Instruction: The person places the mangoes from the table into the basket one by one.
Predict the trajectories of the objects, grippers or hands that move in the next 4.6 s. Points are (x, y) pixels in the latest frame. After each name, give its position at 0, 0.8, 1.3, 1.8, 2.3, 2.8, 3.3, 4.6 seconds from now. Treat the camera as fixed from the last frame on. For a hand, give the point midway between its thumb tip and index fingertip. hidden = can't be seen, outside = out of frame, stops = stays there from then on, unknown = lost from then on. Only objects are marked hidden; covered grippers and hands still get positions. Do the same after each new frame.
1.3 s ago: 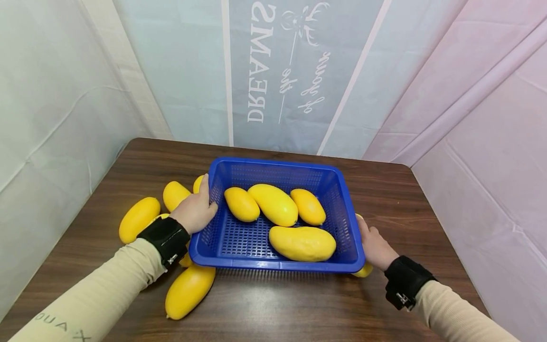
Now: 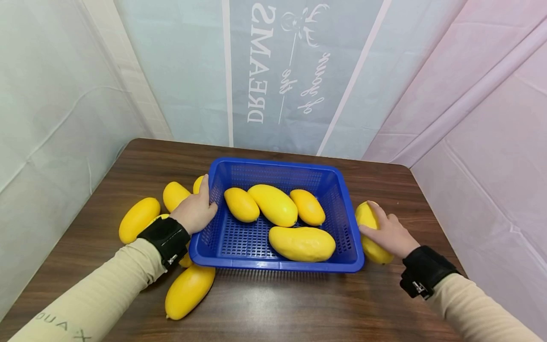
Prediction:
large wrinkled yellow mango: (373, 233) (375, 218) (372, 215) (366, 214) (350, 217) (338, 219) (327, 221) (276, 231)
right hand: (370, 215) (374, 199) (369, 196) (363, 195) (346, 201) (340, 212) (330, 218) (281, 234)

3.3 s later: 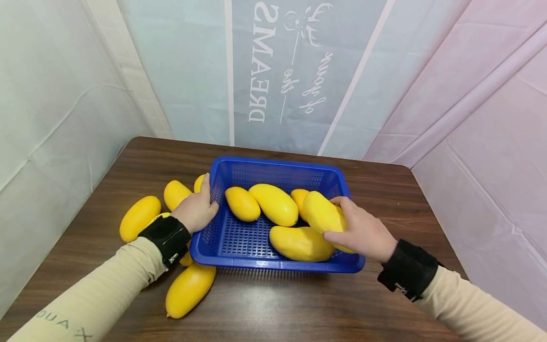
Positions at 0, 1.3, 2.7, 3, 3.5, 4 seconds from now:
large wrinkled yellow mango: (328, 221) (277, 231) (244, 235) stops
right hand: (331, 218) (282, 234) (246, 236) stops

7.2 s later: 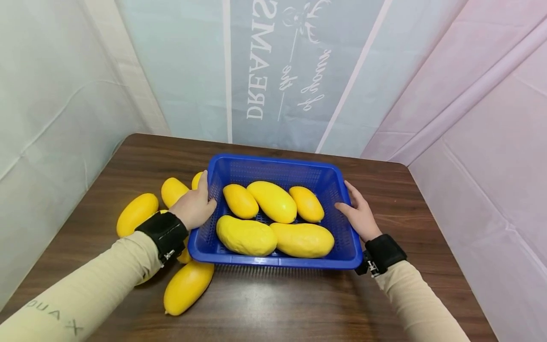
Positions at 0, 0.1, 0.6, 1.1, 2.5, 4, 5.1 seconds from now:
smooth orange-yellow mango: (138, 215) (138, 215) (138, 215) (138, 215) (140, 213) (158, 174) (233, 156)
left hand: (210, 185) (211, 184) (202, 179) (147, 190) (142, 204) (162, 168) (241, 154)

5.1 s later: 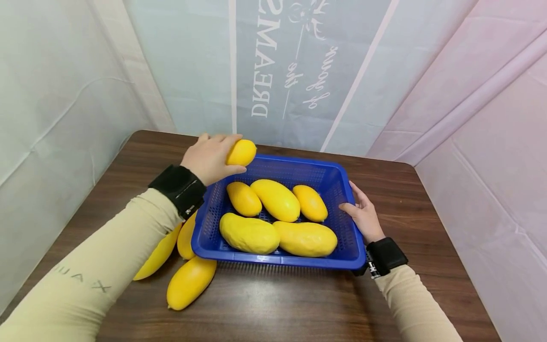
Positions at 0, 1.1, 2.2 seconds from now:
smooth orange-yellow mango: (236, 155) (249, 174) (247, 178)
left hand: (245, 152) (253, 175) (241, 173)

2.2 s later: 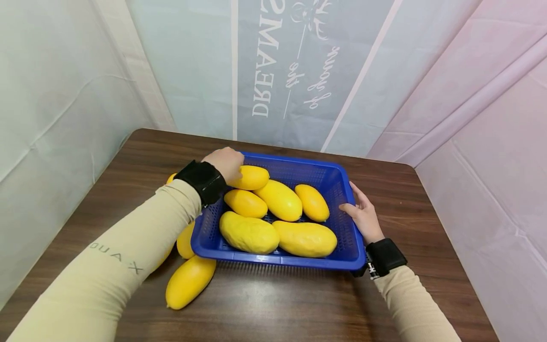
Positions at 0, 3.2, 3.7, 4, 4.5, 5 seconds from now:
smooth orange-yellow mango: (173, 180) hidden (182, 183) (180, 180) (180, 170) (189, 157)

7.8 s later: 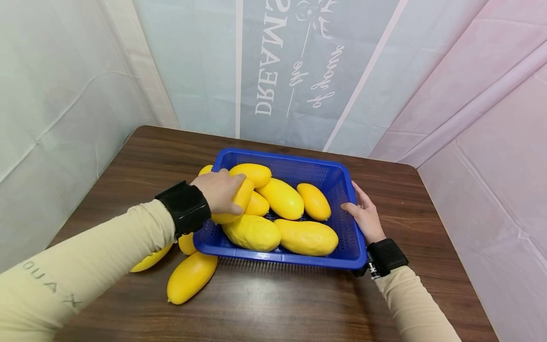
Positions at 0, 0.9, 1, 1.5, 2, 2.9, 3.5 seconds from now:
left hand: (245, 193) (244, 197) (243, 198) (247, 199) (248, 190) (219, 163) (206, 174)

